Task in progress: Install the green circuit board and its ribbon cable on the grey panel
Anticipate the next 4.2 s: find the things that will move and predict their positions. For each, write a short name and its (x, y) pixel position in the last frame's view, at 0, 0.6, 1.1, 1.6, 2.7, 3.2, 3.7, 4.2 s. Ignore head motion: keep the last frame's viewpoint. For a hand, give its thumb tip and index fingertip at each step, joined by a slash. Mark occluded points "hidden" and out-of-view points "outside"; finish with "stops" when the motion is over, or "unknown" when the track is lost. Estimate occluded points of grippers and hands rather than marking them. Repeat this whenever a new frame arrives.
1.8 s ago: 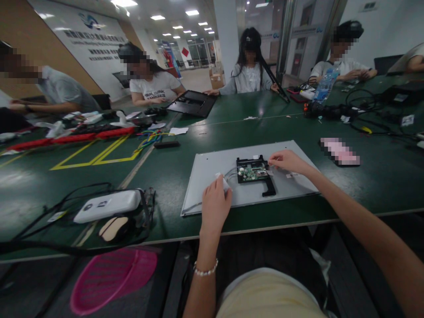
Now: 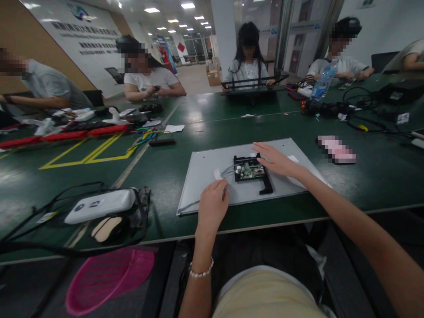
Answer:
white tape strip: (217, 175) (217, 175) (207, 174) hidden hidden (206, 172) stops
left hand: (226, 190)/(231, 185) (223, 190)/(229, 184) (212, 188)/(217, 182) (227, 188)/(228, 178) (242, 171)/(245, 157) (245, 163)/(245, 157) (243, 163)/(245, 159) (243, 164)/(244, 160)
right hand: (260, 160)/(251, 148) (254, 165)/(246, 162) (254, 165)/(246, 161) (255, 165)/(246, 161) (254, 165)/(246, 162) (257, 164)/(248, 156) (259, 157)/(253, 153) (252, 155)/(248, 156)

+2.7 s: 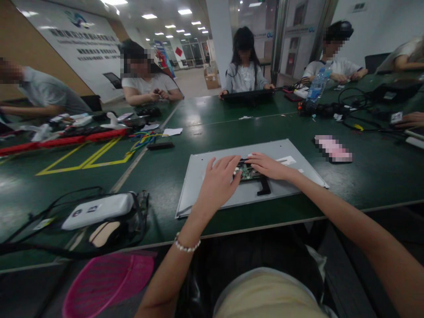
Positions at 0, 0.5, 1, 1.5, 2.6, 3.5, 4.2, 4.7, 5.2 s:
left hand: (239, 173)/(242, 159) (243, 165)/(243, 158) stops
right hand: (252, 166)/(243, 164) (254, 165)/(246, 158) (256, 159)/(251, 155) (249, 157)/(246, 158) (265, 155)/(261, 152) (265, 156)/(259, 153) (266, 155)/(261, 152) (267, 153)/(266, 149) (267, 152)/(267, 152)

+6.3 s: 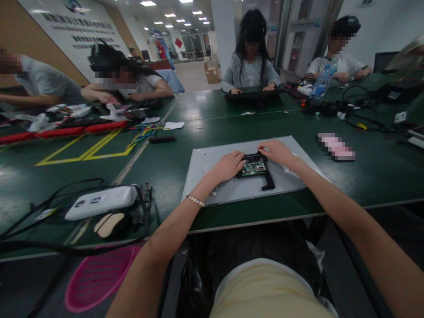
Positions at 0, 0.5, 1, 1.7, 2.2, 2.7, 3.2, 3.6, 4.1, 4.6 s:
right hand: (260, 151)/(257, 151) (255, 153)/(252, 154) (254, 154)/(252, 155) (254, 154)/(252, 157) (254, 153)/(254, 156) (254, 153)/(253, 156) (254, 153)/(253, 156) (263, 149)/(260, 149) (272, 173)/(270, 173) (275, 174)/(273, 175)

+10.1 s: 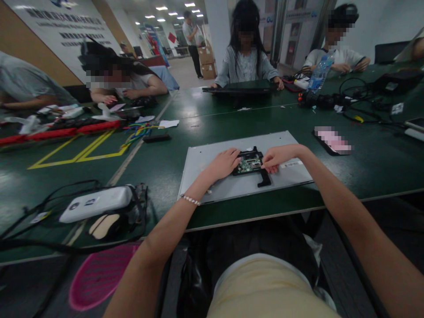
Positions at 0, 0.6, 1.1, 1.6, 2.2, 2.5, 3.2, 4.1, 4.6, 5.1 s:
left hand: (241, 159)/(242, 152) (241, 159)/(243, 152) (241, 159)/(243, 152) (241, 159)/(243, 152) (241, 159)/(242, 152) (241, 159)/(243, 152) (240, 159)/(242, 152) (241, 159)/(241, 152) (222, 151)/(221, 150) (222, 168)/(223, 159)
right hand: (261, 170)/(270, 174) (261, 170)/(270, 174) (261, 170)/(270, 174) (261, 171)/(270, 174) (261, 171)/(271, 173) (261, 171)/(271, 173) (260, 171)/(270, 174) (261, 171)/(270, 174) (267, 156)/(269, 159) (269, 162)/(265, 160)

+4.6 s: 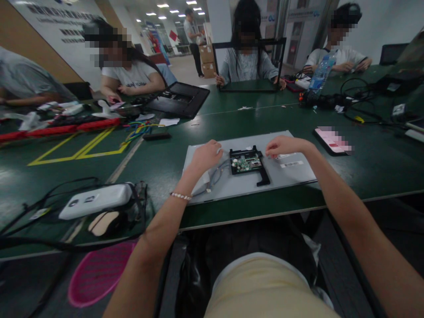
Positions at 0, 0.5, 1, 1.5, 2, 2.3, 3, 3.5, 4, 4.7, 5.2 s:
left hand: (222, 150)/(221, 149) (221, 167)/(223, 158) (218, 166)/(219, 165) (218, 166)/(217, 166) (219, 168)/(216, 166) (220, 166)/(216, 166) (221, 162)/(216, 165) stops

